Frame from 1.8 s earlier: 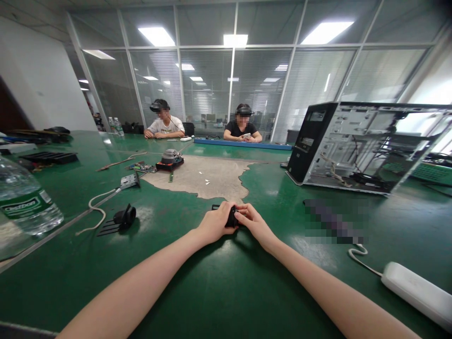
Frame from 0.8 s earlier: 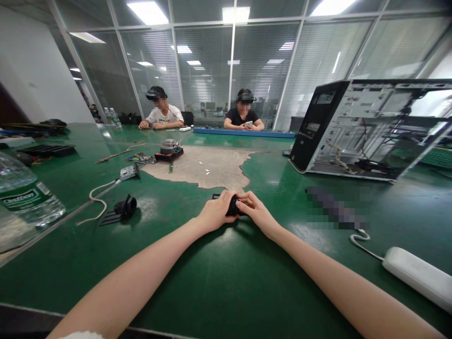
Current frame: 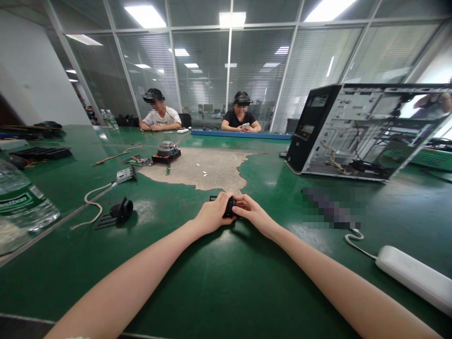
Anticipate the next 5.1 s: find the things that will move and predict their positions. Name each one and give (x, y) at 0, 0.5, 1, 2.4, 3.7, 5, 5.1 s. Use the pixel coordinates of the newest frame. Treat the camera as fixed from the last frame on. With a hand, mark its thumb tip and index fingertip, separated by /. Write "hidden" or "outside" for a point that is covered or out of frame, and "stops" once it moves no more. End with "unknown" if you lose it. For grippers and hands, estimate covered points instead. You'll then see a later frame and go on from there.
left hand: (233, 218)/(234, 197) (233, 218)/(234, 197) (234, 218)/(234, 197) (234, 222)/(235, 196) (223, 215)/(235, 196) (233, 219)/(234, 195) (233, 219)/(234, 195)

